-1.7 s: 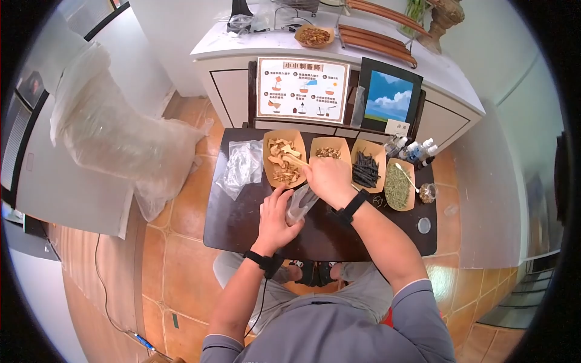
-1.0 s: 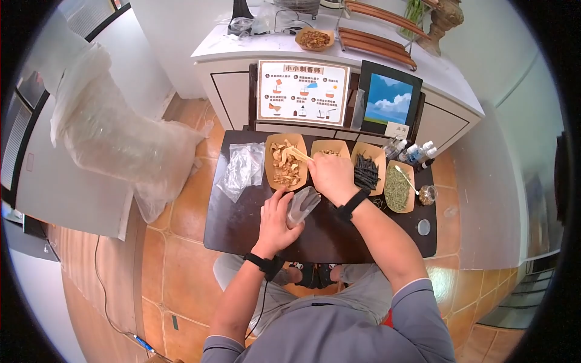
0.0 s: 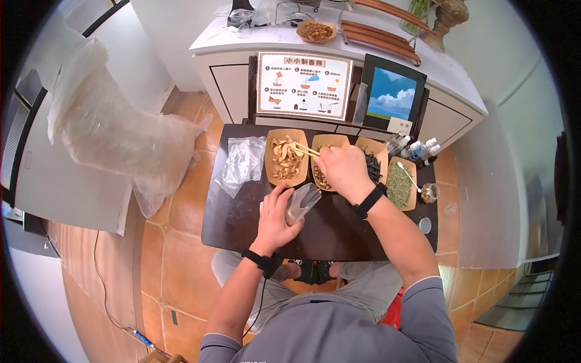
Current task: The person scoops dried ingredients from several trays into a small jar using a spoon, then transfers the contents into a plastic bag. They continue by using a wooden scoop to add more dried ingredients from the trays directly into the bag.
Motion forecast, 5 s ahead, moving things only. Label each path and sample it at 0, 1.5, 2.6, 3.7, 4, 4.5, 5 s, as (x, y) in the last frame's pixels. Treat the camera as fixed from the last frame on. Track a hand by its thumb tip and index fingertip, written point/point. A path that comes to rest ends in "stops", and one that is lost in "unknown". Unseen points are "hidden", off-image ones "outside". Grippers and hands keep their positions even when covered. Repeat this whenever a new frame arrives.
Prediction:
wooden tongs: (311, 152) (306, 151) (305, 159) (305, 156) (310, 164) (317, 163) (326, 195)
small clear zip bag: (301, 202) (302, 202) (302, 203) (302, 203) (301, 202) (298, 202) (282, 194)
left hand: (299, 220)/(291, 191) (299, 220)/(291, 190) (299, 220)/(292, 190) (299, 220)/(290, 191) (299, 219)/(290, 191) (298, 217)/(287, 189) (293, 210)/(277, 184)
right hand: (315, 162)/(327, 163) (308, 158)/(320, 159) (309, 168)/(321, 169) (310, 164)/(321, 167) (315, 168)/(327, 172) (323, 175)/(332, 183) (327, 208)/(335, 213)

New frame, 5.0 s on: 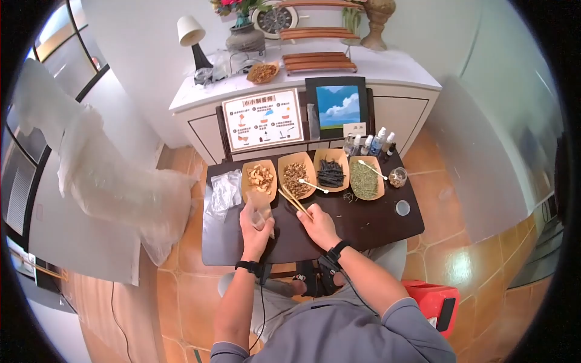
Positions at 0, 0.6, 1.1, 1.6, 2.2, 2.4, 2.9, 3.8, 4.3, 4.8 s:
wooden tongs: (295, 202) (307, 208) (304, 205) (306, 203) (305, 202) (305, 201) (304, 202) (255, 204) (241, 204) (250, 208)
small clear zip bag: (259, 210) (261, 219) (259, 217) (257, 213) (258, 213) (260, 212) (259, 213) (259, 222) (267, 192) (246, 223)
left hand: (271, 221)/(253, 203) (279, 230)/(247, 206) (278, 230)/(241, 207) (275, 229)/(243, 206) (274, 228)/(245, 206) (274, 227)/(245, 205) (273, 229)/(247, 205) (275, 232)/(242, 209) (249, 231)/(238, 215) (226, 220)/(243, 219)
right hand: (298, 212)/(308, 216) (312, 216)/(316, 223) (311, 213)/(313, 221) (312, 211)/(313, 222) (311, 212)/(312, 223) (312, 211)/(313, 223) (311, 211)/(312, 221) (263, 220)/(267, 209) (257, 210)/(257, 206) (261, 214)/(264, 209)

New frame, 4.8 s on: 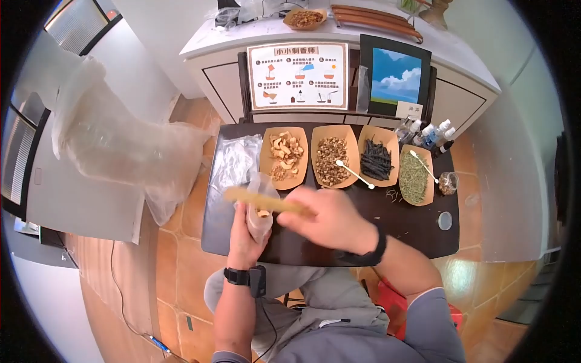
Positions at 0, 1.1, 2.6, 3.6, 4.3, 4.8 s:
wooden tongs: (270, 203) (286, 161) (299, 169) (296, 181) (294, 160) (294, 168)
left hand: (235, 201)/(257, 202) (242, 206)/(259, 195) (227, 210)/(243, 195) (235, 206)/(251, 193) (235, 206)/(251, 197) (234, 208)/(249, 198)
right hand: (284, 216)/(290, 205) (293, 168)/(303, 165) (309, 174)/(322, 176) (308, 191)/(318, 195) (301, 167)/(315, 167) (303, 172)/(315, 173)

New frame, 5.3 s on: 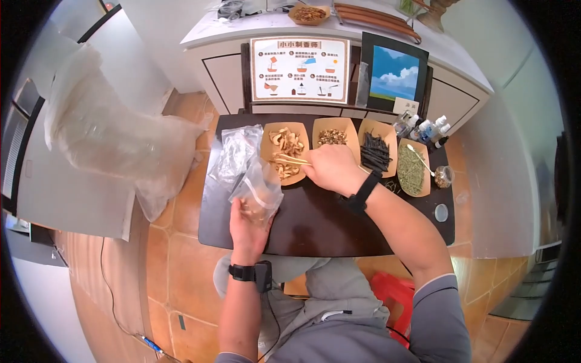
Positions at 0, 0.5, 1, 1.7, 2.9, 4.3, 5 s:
wooden tongs: (296, 162) (303, 159) (292, 189) (287, 191) (296, 193) (313, 193) (324, 178)
right hand: (305, 169)/(316, 168) (315, 167)/(325, 171) (305, 197)/(316, 201) (299, 201)/(310, 203) (305, 200)/(314, 203) (322, 203)/(328, 204) (331, 187)/(339, 188)

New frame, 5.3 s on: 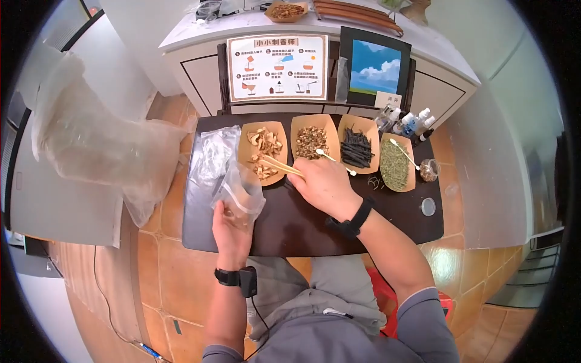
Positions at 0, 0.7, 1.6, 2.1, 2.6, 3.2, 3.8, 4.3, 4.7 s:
wooden tongs: (283, 168) (270, 158) (281, 171) (295, 168) (291, 172) (288, 176) (295, 170) (283, 172) (281, 175)
right hand: (292, 177)/(302, 176) (287, 164)/(288, 164) (293, 179)/(303, 179) (304, 175)/(316, 178) (300, 176)/(312, 181) (297, 180)/(306, 183) (306, 175)/(315, 183) (295, 175)/(307, 181) (293, 178)/(301, 180)

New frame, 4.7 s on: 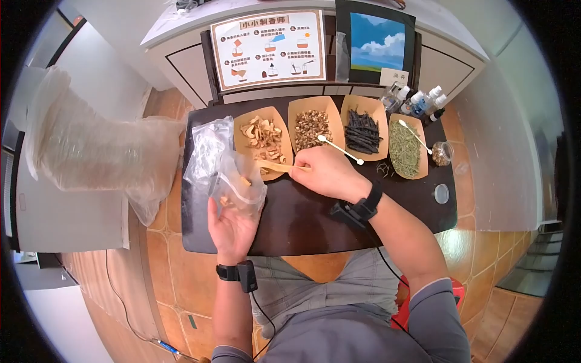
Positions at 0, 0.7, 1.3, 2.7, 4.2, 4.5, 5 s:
wooden tongs: (280, 168) (291, 162) (280, 166) (299, 152) (283, 164) (293, 153) (285, 168)
right hand: (293, 171)/(302, 172) (302, 166)/(313, 170) (292, 168)/(299, 170) (309, 161)/(321, 162) (295, 173)/(306, 174) (306, 164)/(318, 168) (300, 179)/(314, 184)

